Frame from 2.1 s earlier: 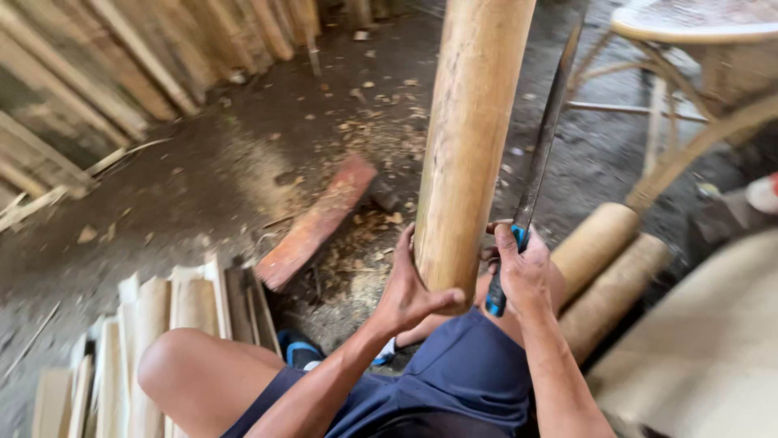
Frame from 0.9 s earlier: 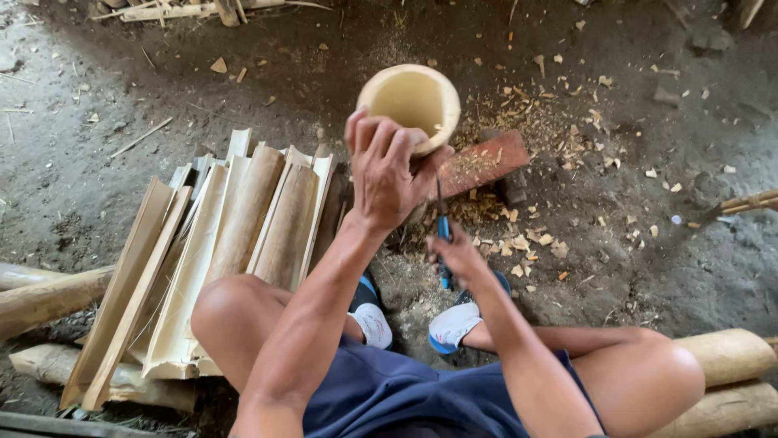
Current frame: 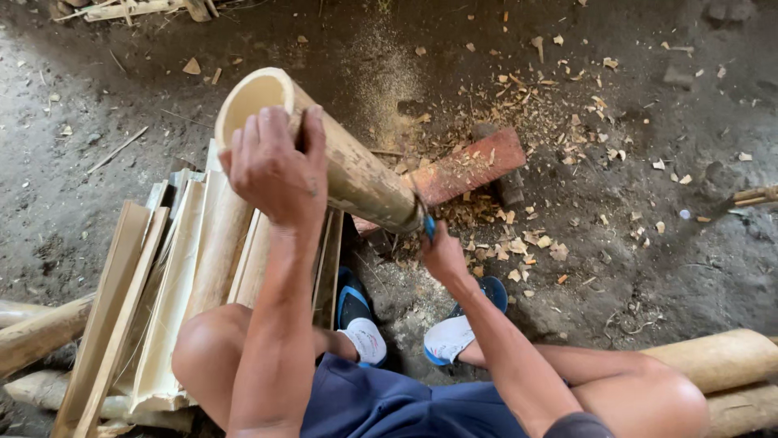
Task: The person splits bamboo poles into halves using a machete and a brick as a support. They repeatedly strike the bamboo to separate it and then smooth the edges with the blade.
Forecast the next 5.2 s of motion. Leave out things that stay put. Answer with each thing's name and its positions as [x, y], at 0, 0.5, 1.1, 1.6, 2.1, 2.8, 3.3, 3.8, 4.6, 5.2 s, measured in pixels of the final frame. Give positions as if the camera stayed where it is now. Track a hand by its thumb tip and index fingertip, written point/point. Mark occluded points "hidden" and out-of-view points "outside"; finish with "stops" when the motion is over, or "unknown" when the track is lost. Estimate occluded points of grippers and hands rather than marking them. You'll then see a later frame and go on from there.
machete with blue handle: [417, 198] [422, 213] [438, 208] [418, 200] [405, 198] [413, 192] [409, 192] [421, 202] [376, 167] [401, 178]
bamboo tube section: [331, 158] [340, 156] [319, 186] [327, 172] [322, 165] [320, 179] [324, 180] [323, 187] [314, 167] [310, 172]
left hand: [315, 110]/[292, 132] [326, 110]/[298, 124] [297, 163]/[274, 176] [322, 151]/[295, 182] [326, 139]/[299, 161] [307, 150]/[289, 183] [314, 175]/[291, 210] [306, 207]/[276, 227] [302, 153]/[274, 175] [295, 147]/[271, 169]
right hand: [427, 237]/[432, 237] [425, 244]/[436, 238] [443, 256]/[454, 247] [423, 231]/[432, 226] [415, 239]/[424, 228] [424, 242]/[433, 238] [423, 232]/[429, 229] [433, 253]/[442, 249] [402, 228]/[410, 216] [408, 232]/[421, 221]

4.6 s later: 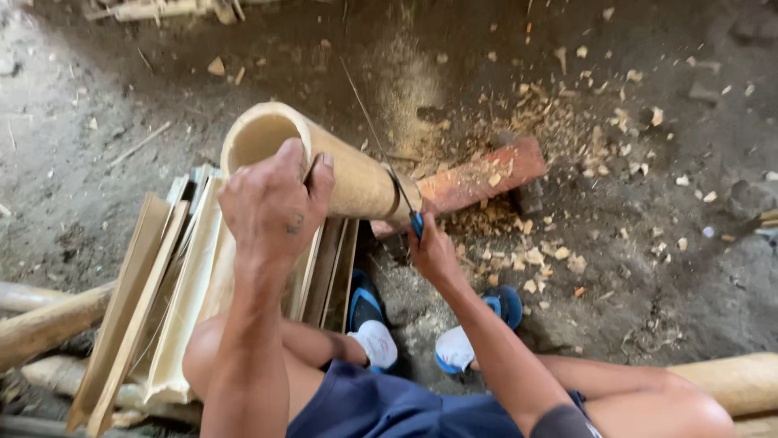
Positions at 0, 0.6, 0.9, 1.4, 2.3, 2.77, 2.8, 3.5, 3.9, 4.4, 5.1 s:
machete with blue handle: [391, 173] [416, 184] [426, 217] [383, 181] [430, 207] [423, 197] [421, 197] [388, 181] [405, 199] [378, 174] [431, 208]
bamboo tube section: [334, 170] [330, 175] [328, 186] [338, 192] [335, 190] [339, 191] [337, 185] [329, 200] [328, 199] [318, 189] [316, 185]
left hand: [324, 156]/[295, 177] [317, 151]/[293, 171] [306, 156]/[286, 174] [334, 180]/[300, 193] [334, 168]/[304, 189] [327, 166]/[300, 188] [330, 168]/[303, 190] [315, 201]/[288, 212] [317, 188]/[291, 197] [294, 173]/[269, 192] [308, 206]/[277, 208]
right hand: [415, 234]/[423, 222] [420, 238]/[434, 228] [428, 257]/[442, 242] [413, 247]/[420, 232] [435, 248]/[444, 238] [425, 244]/[436, 238] [424, 243]/[435, 240] [417, 249]/[426, 228] [422, 248]/[431, 241] [409, 240]/[418, 231] [438, 242]/[440, 237]

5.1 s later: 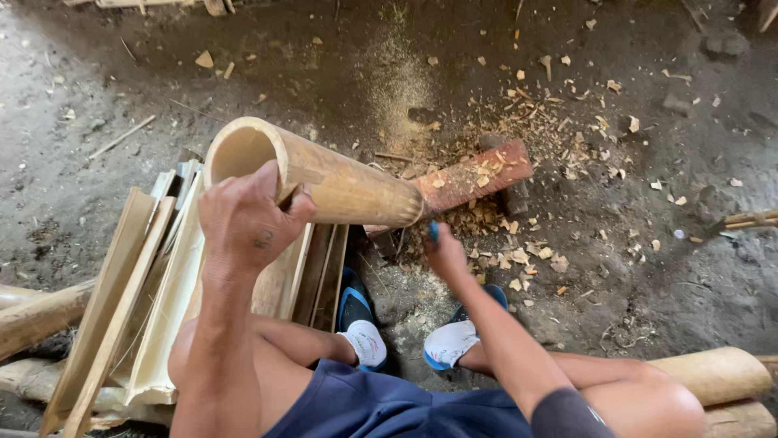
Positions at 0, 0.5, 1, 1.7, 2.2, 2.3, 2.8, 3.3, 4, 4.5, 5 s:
machete with blue handle: [425, 207] [430, 209] [425, 204] [420, 183] [424, 195] [426, 213] [429, 200] [420, 177] [428, 194] [438, 188] [411, 206]
bamboo tube section: [319, 180] [321, 193] [324, 198] [328, 174] [326, 187] [330, 201] [331, 195] [335, 182] [328, 176] [335, 183] [346, 185]
left hand: [310, 200]/[281, 203] [303, 207]/[269, 217] [315, 225]/[290, 205] [328, 190]/[307, 187] [307, 181]/[288, 191] [306, 192]/[290, 195] [312, 226]/[289, 208] [328, 176]/[301, 190] [314, 164]/[290, 178] [318, 184]/[292, 187] [337, 174]/[307, 184]
right hand: [433, 240]/[434, 236] [445, 250]/[451, 242] [435, 253]/[445, 240] [431, 240]/[439, 238] [426, 241]/[436, 240] [429, 249]/[439, 247] [433, 250]/[445, 237] [423, 226]/[433, 221] [419, 224]/[430, 220] [438, 242]/[449, 240] [416, 235]/[426, 228]

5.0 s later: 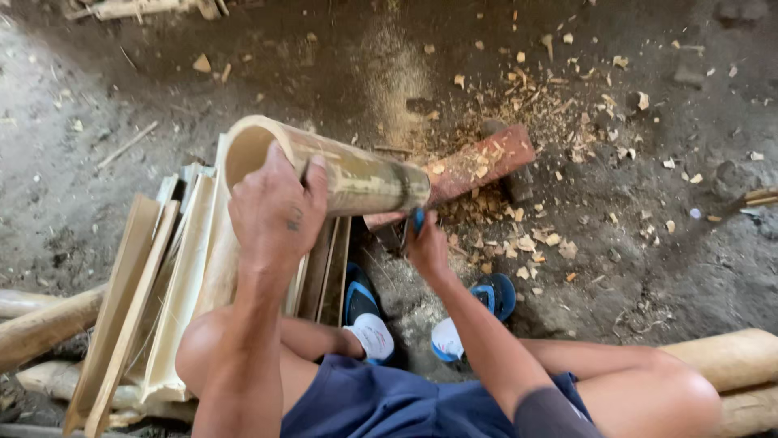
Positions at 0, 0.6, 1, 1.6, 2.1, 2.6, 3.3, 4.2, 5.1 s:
machete with blue handle: [406, 195] [430, 172] [428, 181] [410, 185] [417, 122] [451, 110] [442, 180] [448, 112] [448, 183]
bamboo tube section: [331, 174] [331, 183] [333, 184] [337, 180] [337, 165] [336, 172] [345, 172] [356, 175] [360, 187]
left hand: [320, 163]/[291, 175] [313, 169]/[286, 176] [318, 173]/[294, 178] [322, 190]/[304, 182] [344, 185]/[322, 177] [340, 178]/[318, 177] [353, 182]/[326, 182] [368, 195]/[342, 193] [356, 210]/[328, 194]
right hand: [411, 224]/[421, 216] [433, 226]/[441, 220] [433, 225]/[443, 222] [423, 223]/[432, 211] [432, 212]/[443, 207] [452, 204]/[463, 200] [446, 221]/[456, 218] [452, 211]/[459, 209] [456, 230]/[464, 227]

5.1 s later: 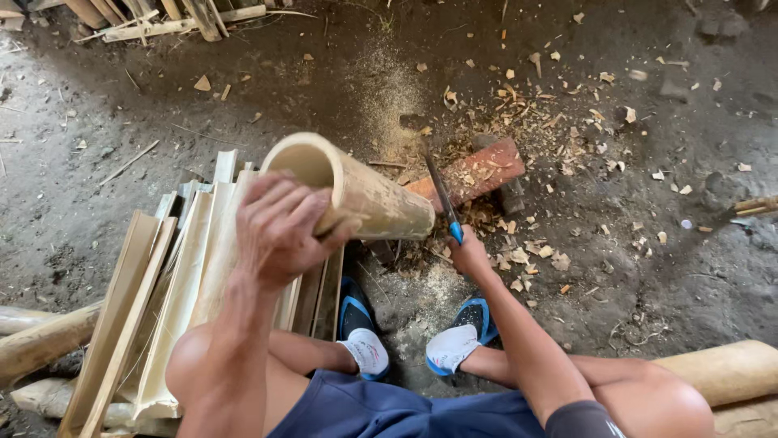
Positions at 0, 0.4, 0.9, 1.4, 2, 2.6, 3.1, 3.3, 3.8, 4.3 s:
machete with blue handle: [441, 195] [429, 195] [464, 208] [450, 193] [430, 169] [468, 130] [358, 227] [378, 219] [385, 209] [393, 202]
bamboo tube section: [353, 195] [364, 185] [419, 204] [438, 222] [441, 224] [468, 186] [396, 262] [405, 263] [413, 256] [415, 237]
left hand: [348, 216]/[322, 201] [371, 180]/[332, 174] [436, 249]/[364, 163] [451, 262]/[391, 177] [449, 264]/[399, 175] [488, 217]/[417, 154] [420, 295]/[346, 241] [426, 295]/[354, 240] [429, 293]/[363, 232] [357, 147]/[335, 46]
right hand: [449, 240]/[458, 237] [453, 256]/[461, 248] [475, 290]/[489, 260] [472, 309]/[488, 277] [454, 300]/[466, 290] [501, 227]/[508, 235] [441, 337]/[452, 302] [447, 331]/[462, 300] [453, 328]/[467, 304] [451, 311]/[467, 294]

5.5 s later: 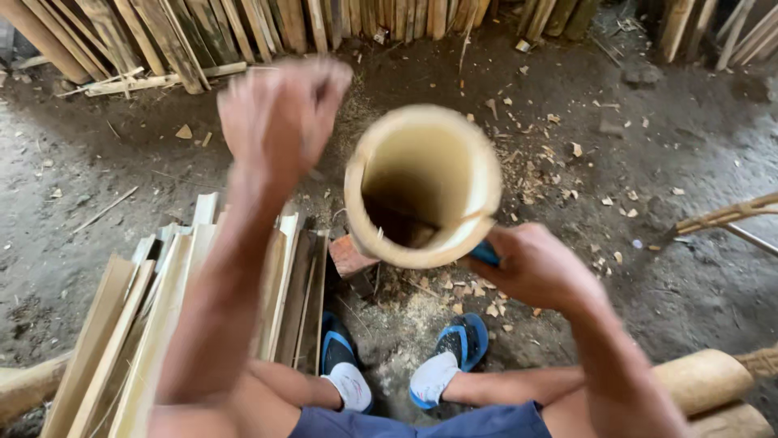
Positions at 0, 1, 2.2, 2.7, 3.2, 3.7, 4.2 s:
machete with blue handle: [481, 251] [412, 260] [422, 250] [394, 219] [402, 235] [412, 203] [386, 290]
bamboo tube section: [421, 189] [432, 162] [363, 202] [356, 196] [360, 207] [349, 235] [339, 250]
left hand: [332, 84]/[322, 105] [440, 210]/[427, 171] [399, 198]/[377, 203] [385, 200]/[367, 198] [377, 218]/[371, 200] [371, 245]/[334, 234] [358, 256]/[318, 245]
right hand: [468, 265]/[473, 251] [406, 256]/[401, 246] [567, 251]/[570, 248] [415, 286]/[427, 270] [414, 270]/[417, 245] [431, 262]/[438, 245] [412, 295]/[424, 286]

